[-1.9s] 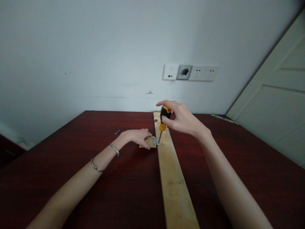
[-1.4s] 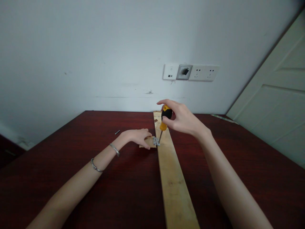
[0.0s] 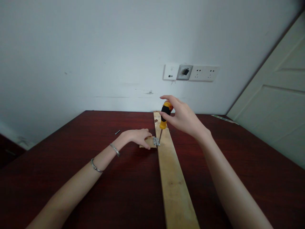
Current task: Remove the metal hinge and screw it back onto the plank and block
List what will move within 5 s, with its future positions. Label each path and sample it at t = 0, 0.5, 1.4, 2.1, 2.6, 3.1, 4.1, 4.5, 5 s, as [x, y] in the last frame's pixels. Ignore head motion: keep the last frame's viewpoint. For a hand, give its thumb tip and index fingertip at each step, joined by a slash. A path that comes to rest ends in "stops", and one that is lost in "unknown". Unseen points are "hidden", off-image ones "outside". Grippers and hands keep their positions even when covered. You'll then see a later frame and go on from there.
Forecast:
right hand: [163, 113]/[159, 100] [163, 115]/[160, 104] [161, 114]/[160, 107] [163, 117]/[161, 107] [163, 117]/[160, 106] [161, 117]/[158, 106] stops

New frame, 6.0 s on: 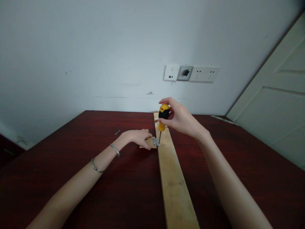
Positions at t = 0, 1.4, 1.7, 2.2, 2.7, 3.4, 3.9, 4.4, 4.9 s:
yellow and black screwdriver: [162, 123] [163, 122] [163, 122] [163, 123] [166, 120] [178, 117] [179, 118] [180, 118] [176, 124]
left hand: [151, 150]/[152, 140] [151, 151]/[152, 140] [151, 151]/[152, 141] [151, 150]/[151, 141] [151, 151]/[152, 140] [159, 145]/[160, 144] [159, 145]/[158, 146] unknown
right hand: [160, 119]/[159, 106] [168, 117]/[160, 104] [169, 117]/[158, 105] [161, 117]/[159, 104] [169, 113]/[163, 102] [177, 104]/[176, 93] [177, 104]/[176, 94] [177, 104]/[175, 96] [171, 107]/[169, 103]

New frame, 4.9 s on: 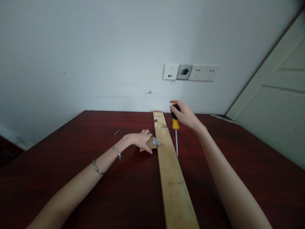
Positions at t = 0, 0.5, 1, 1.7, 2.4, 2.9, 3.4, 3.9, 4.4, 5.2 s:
yellow and black screwdriver: [176, 123] [170, 134] [168, 138] [165, 138] stops
small metal screw: [159, 144] [159, 144] [159, 144] [159, 144] [158, 144] [158, 142] [158, 142] [158, 142] [159, 135] [149, 123]
left hand: [152, 155]/[152, 139] [150, 154]/[152, 140] [150, 154]/[153, 140] [150, 153]/[153, 139] [151, 153]/[153, 138] [151, 153]/[152, 138] [150, 153]/[152, 139] [151, 153]/[152, 139] [153, 149]/[155, 136] [149, 127]/[148, 128]
right hand: [171, 106]/[169, 103] [163, 120]/[162, 117] [161, 126]/[161, 125] [159, 128]/[160, 122] [160, 145]/[159, 144] [160, 144]/[160, 145] [160, 142]/[159, 143] [159, 142]/[158, 142] [161, 133]/[160, 135] [159, 125]/[158, 126]

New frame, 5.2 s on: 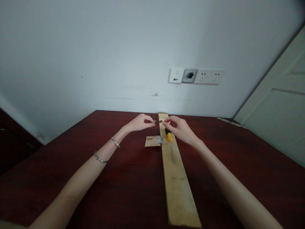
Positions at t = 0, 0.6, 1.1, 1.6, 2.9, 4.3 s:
yellow and black screwdriver: [170, 138] [170, 138] [170, 138] [170, 138] [173, 124] [164, 113]
small metal screw: [155, 122] [118, 130] [118, 130] hidden [118, 129] [118, 129]
left hand: [154, 125]/[154, 127] [118, 130]/[116, 130] [118, 131]/[115, 131] [147, 133]/[147, 126] [156, 151]/[156, 131] [152, 147]/[152, 140]
right hand: [164, 123]/[163, 125] [169, 125]/[169, 128] [171, 128]/[169, 123] [167, 133]/[169, 127] [172, 118]/[174, 112] [163, 112]/[167, 100]

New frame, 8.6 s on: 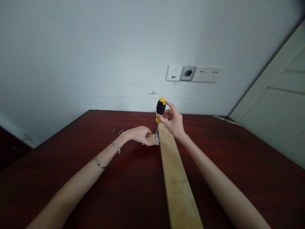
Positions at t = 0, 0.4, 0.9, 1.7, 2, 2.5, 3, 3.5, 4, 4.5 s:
right hand: [158, 116]/[163, 103] [162, 116]/[168, 96] [160, 110]/[162, 97] [158, 109]/[155, 96] [160, 108]/[156, 94] [158, 109]/[156, 96] [160, 109]/[157, 96] [161, 109]/[160, 95] [161, 110]/[159, 97] [158, 107]/[158, 98]

